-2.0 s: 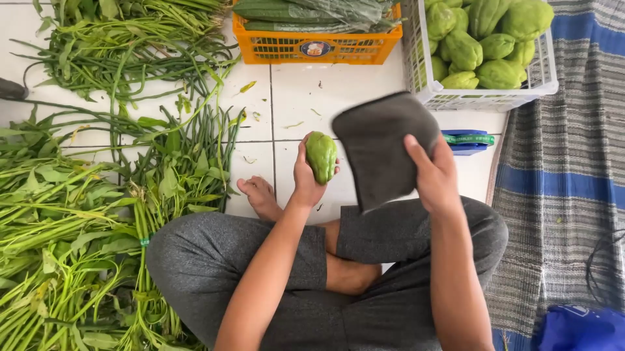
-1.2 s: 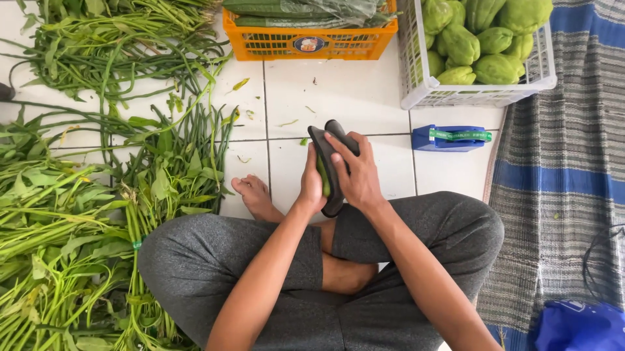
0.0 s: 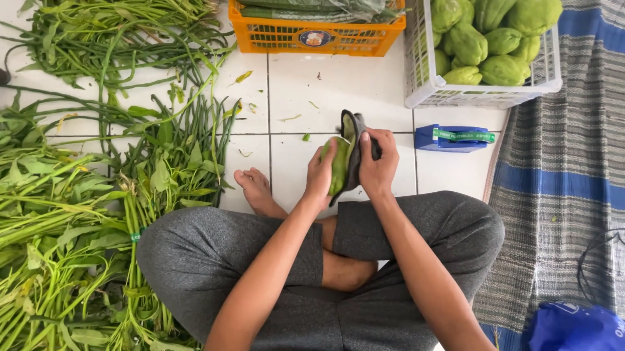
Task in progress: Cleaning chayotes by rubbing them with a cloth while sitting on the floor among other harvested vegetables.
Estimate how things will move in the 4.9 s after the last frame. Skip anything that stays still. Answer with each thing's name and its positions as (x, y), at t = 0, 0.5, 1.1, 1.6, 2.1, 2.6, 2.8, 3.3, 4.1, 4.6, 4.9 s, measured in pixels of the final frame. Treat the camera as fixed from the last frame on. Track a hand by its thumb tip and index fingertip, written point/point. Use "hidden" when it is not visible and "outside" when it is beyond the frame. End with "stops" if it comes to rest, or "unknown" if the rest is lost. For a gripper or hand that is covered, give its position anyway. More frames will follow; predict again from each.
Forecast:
green chayote: (336, 166) (323, 169) (328, 144) (328, 166) (319, 171) (321, 145) (318, 176) (305, 163) (318, 171) (328, 174) (315, 146)
dark grey cloth: (353, 154) (323, 151) (313, 166) (348, 147) (324, 148) (313, 172) (323, 152) (305, 181) (307, 153) (342, 147) (306, 162)
left hand: (335, 140)/(340, 154) (317, 139)/(329, 146) (314, 137)/(336, 142) (314, 128)/(334, 139) (305, 141)/(323, 150) (299, 135)/(316, 139) (306, 142)/(319, 146) (304, 164)/(316, 157) (317, 146)/(331, 150) (335, 147)/(333, 148) (297, 139)/(312, 142)
right hand: (365, 133)/(362, 130) (327, 149)/(325, 144) (312, 169)/(311, 165) (352, 134)/(349, 129) (323, 152)/(324, 143) (312, 181)/(315, 171) (322, 156)/(324, 149) (323, 165)/(323, 161) (308, 163)/(309, 155) (345, 135)/(342, 135) (301, 174)/(304, 170)

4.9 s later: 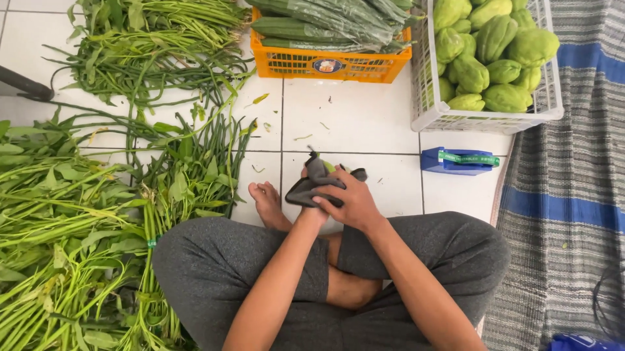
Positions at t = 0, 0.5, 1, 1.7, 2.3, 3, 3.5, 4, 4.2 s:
green chayote: (327, 170) (328, 184) (332, 187) (338, 190) (319, 171) (342, 194) (319, 169) (336, 193) (333, 190)
dark grey cloth: (318, 184) (346, 164) (330, 176) (353, 171) (326, 182) (361, 169) (323, 184) (354, 175) (352, 178)
left hand: (310, 163)/(325, 166) (311, 164)/(327, 167) (310, 162)/(326, 168) (329, 162)/(340, 164) (314, 164)/(330, 165) (323, 163)/(342, 170) (308, 164)/(318, 165) (339, 167)/(346, 178) (324, 163)/(335, 175)
right hand: (314, 195)/(316, 191) (344, 159)/(346, 159) (330, 177)/(331, 175) (352, 156)/(352, 161) (321, 190)/(325, 189) (352, 158)/(358, 159) (320, 190)/(321, 187) (360, 158)/(355, 161) (357, 156)/(350, 165)

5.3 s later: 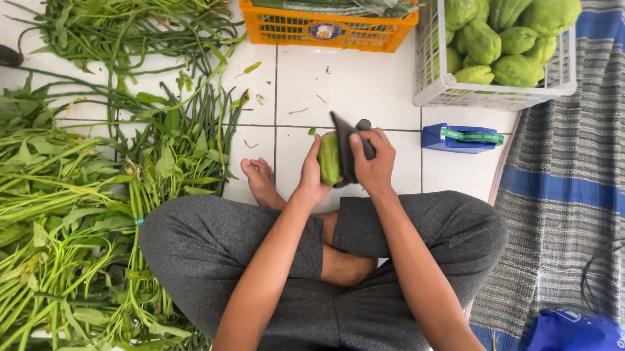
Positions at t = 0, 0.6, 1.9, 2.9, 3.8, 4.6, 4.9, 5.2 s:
green chayote: (329, 159) (338, 164) (329, 164) (313, 154) (326, 164) (333, 164) (326, 156) (324, 149)
dark grey cloth: (349, 146) (353, 146) (351, 145) (315, 168) (329, 152) (355, 141) (369, 138) (330, 149)
left hand: (314, 133)/(332, 136) (334, 138)/(343, 136) (328, 135)/(328, 139) (305, 143)/(317, 139) (306, 139)/(320, 140) (320, 141)/(337, 130) (318, 142)/(322, 123) (309, 134)/(317, 124)
right hand: (353, 132)/(352, 140) (358, 129)/(359, 133) (354, 131)/(354, 137) (314, 177)/(321, 175) (332, 159)/(336, 160) (353, 130)/(357, 135) (391, 126)/(377, 130) (327, 157)/(327, 145)

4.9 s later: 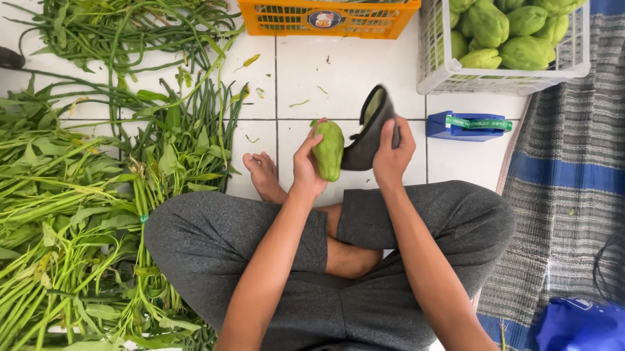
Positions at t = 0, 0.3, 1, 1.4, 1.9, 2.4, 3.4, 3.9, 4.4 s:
green chayote: (328, 149) (326, 142) (310, 135) (311, 133) (311, 144) (336, 158) (332, 157) (330, 153) (326, 149)
dark grey cloth: (371, 130) (331, 142) (324, 146) (323, 153) (344, 143) (351, 131) (346, 137) (344, 133) (351, 139)
left hand: (320, 135)/(324, 116) (310, 127)/(318, 117) (298, 123)/(313, 119) (294, 121)/(307, 117) (289, 119)/(306, 114) (324, 136)/(338, 126) (316, 126)/(327, 126) (316, 126)/(327, 125) (310, 128)/(318, 118)
right hand: (394, 117)/(380, 121) (329, 150)/(329, 138) (319, 157)/(316, 149) (321, 162)/(316, 154) (346, 144)/(338, 134) (351, 133)/(343, 127) (333, 143)/(330, 125) (337, 145)/(341, 124) (355, 140)/(352, 118)

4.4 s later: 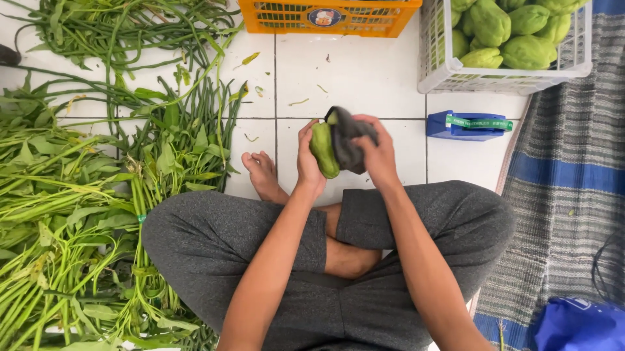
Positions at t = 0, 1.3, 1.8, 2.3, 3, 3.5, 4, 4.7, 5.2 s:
green chayote: (324, 149) (316, 148) (315, 147) (332, 158) (335, 162) (337, 166) (334, 167) (336, 158) (317, 135)
dark grey cloth: (350, 139) (333, 149) (333, 148) (354, 147) (324, 157) (353, 150) (349, 148) (358, 153) (328, 158)
left hand: (307, 127)/(316, 118) (307, 128)/(313, 123) (304, 133)/(317, 131) (324, 134)/(333, 132) (305, 131)/(321, 132) (334, 140)/(340, 140) (323, 137)/(335, 137) (325, 133)/(336, 127) (303, 123)/(307, 123)
right hand: (353, 140)/(351, 117) (328, 147)/(326, 138) (336, 139)/(333, 131) (356, 122)/(353, 119) (316, 161)/(315, 155) (348, 128)/(350, 126) (343, 132)/(342, 131) (364, 123)/(350, 124) (320, 168)/(319, 159)

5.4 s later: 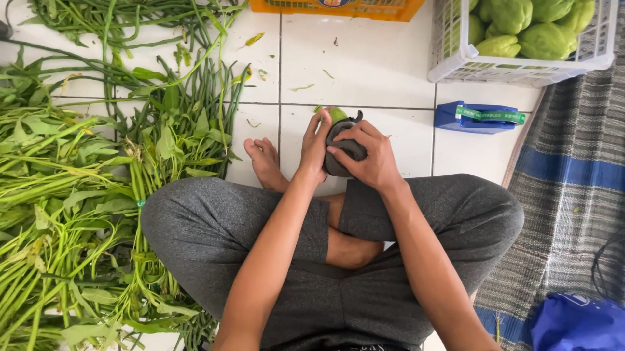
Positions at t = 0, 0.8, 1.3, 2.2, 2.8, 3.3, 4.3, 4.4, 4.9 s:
green chayote: (335, 119) (351, 155) (341, 165) (329, 140) (334, 126) (341, 152) (339, 148) (342, 149) (316, 135)
dark grey cloth: (343, 147) (370, 145) (362, 145) (343, 159) (344, 148) (364, 137) (361, 128) (367, 133) (337, 137)
left hand: (320, 111)/(329, 108) (342, 123)/(351, 126) (342, 132)/(348, 145) (321, 113)/(332, 124) (319, 114)/(328, 120) (343, 122)/(350, 122) (337, 116)/(347, 127) (341, 116)/(352, 123) (303, 113)/(316, 118)
right hand: (333, 148)/(333, 139) (368, 114)/(362, 118) (355, 131)/(357, 124) (332, 182)/(333, 176) (337, 137)/(339, 131) (361, 109)/(366, 109) (350, 122)/(351, 113) (362, 114)/(359, 110) (330, 143)/(329, 128)

